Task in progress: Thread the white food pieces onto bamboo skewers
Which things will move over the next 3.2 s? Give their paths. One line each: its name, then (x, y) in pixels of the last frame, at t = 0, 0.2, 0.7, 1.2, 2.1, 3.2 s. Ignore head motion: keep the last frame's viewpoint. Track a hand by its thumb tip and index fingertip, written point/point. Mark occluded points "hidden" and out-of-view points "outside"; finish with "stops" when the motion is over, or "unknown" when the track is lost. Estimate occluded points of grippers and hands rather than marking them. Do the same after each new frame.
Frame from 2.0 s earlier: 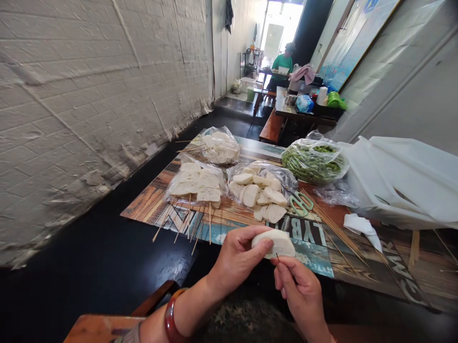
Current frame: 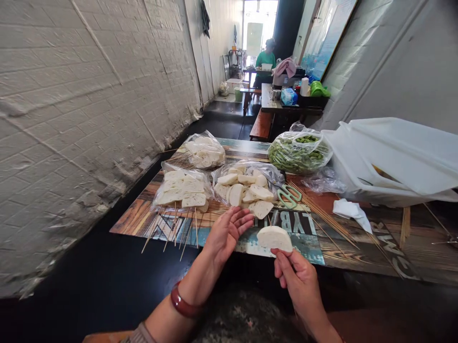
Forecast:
white half-moon bun slice: (274, 238) (275, 237) (274, 238) (272, 237) (255, 247) (252, 251)
bamboo skewer: (285, 276) (287, 276) (288, 278) (287, 277) (275, 285) (274, 292)
white half-moon bun slice: (235, 194) (235, 194) (236, 191) (238, 199) (236, 218) (233, 224)
left hand: (238, 206)/(242, 209) (235, 204)/(238, 208) (232, 197)/(234, 201) (241, 209)/(236, 206) (237, 212)/(243, 213) (236, 222)/(242, 221)
right hand: (277, 252)/(269, 254) (278, 249)/(269, 253) (278, 251)/(272, 259) (276, 250)/(268, 257) (260, 263)/(252, 268) (257, 265)/(251, 264)

